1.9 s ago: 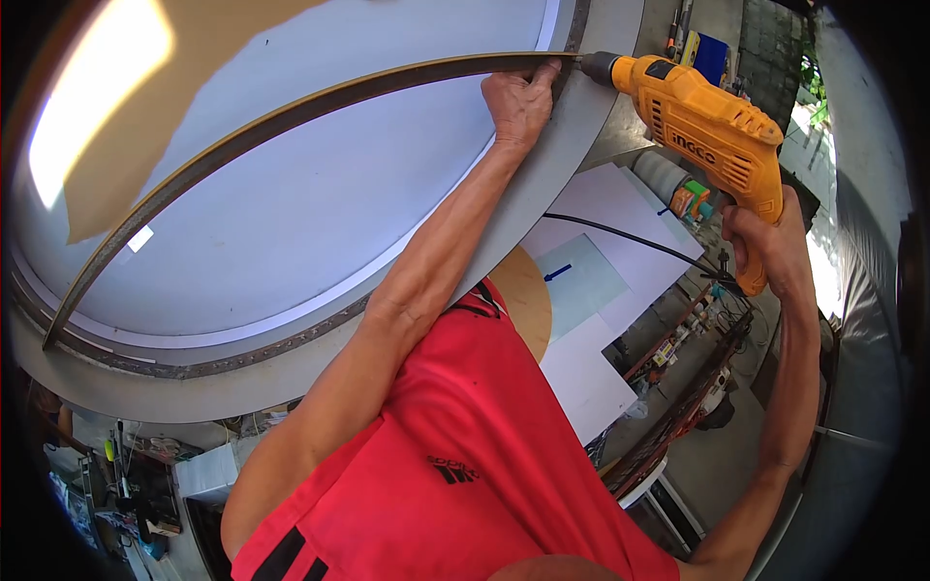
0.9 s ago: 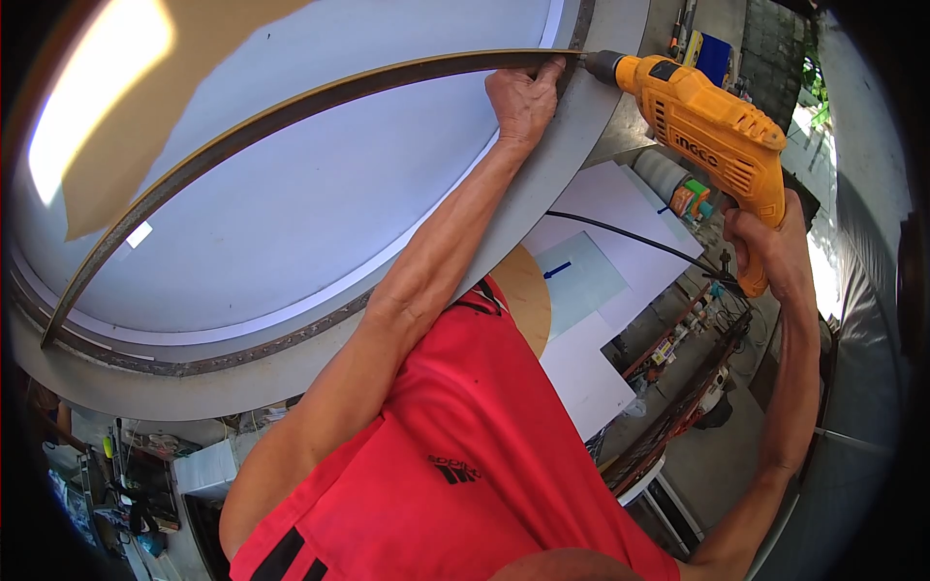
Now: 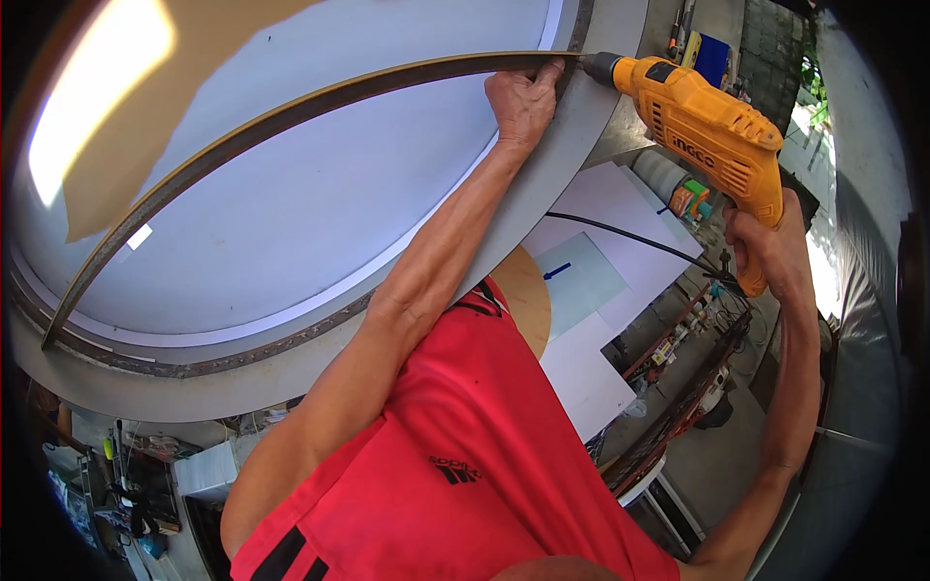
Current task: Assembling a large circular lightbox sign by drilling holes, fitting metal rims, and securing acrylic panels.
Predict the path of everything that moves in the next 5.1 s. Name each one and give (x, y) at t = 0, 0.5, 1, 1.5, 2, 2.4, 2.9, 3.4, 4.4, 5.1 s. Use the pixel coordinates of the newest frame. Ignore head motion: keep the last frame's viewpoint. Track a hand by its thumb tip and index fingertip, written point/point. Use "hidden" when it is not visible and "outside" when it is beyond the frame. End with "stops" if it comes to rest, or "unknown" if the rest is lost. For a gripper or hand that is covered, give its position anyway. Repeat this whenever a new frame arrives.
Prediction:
left hand: (559, 60)/(554, 70) (560, 63)/(552, 74) (560, 60)/(553, 69) (558, 58)/(552, 68) (558, 61)/(553, 70) (558, 60)/(552, 69) (560, 61)/(553, 71) (558, 60)/(553, 65) (563, 64)/(557, 69) (570, 64)/(560, 47)
right hand: (731, 213)/(739, 211) (730, 226)/(732, 210) (721, 217)/(737, 206) (733, 209)/(734, 204) (731, 220)/(740, 202) (725, 218)/(737, 204) (731, 213)/(732, 204) (733, 212)/(736, 206) (731, 226)/(740, 208) (735, 200)/(732, 192)

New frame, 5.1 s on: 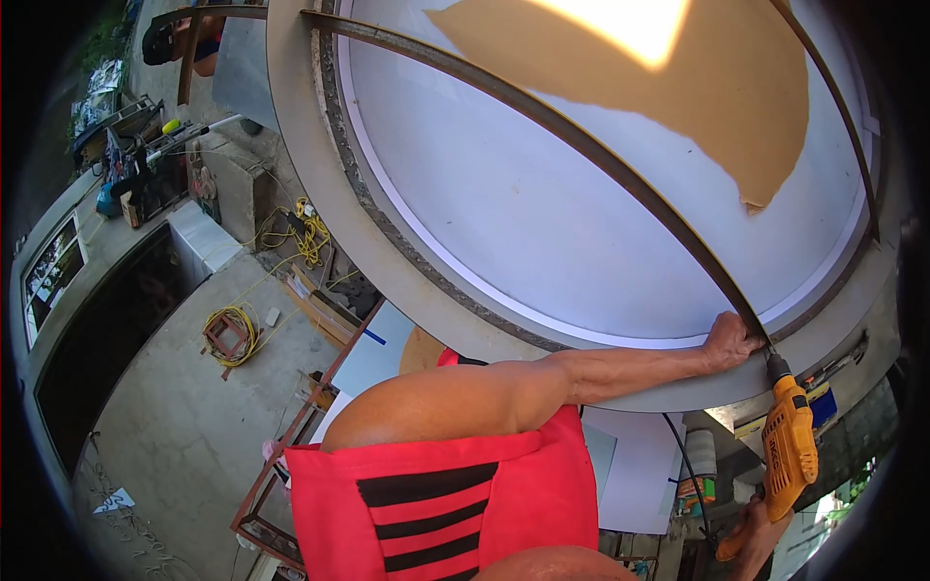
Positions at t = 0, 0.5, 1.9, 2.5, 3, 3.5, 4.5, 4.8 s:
left hand: (763, 343)/(768, 328) (754, 338)/(747, 333) stops

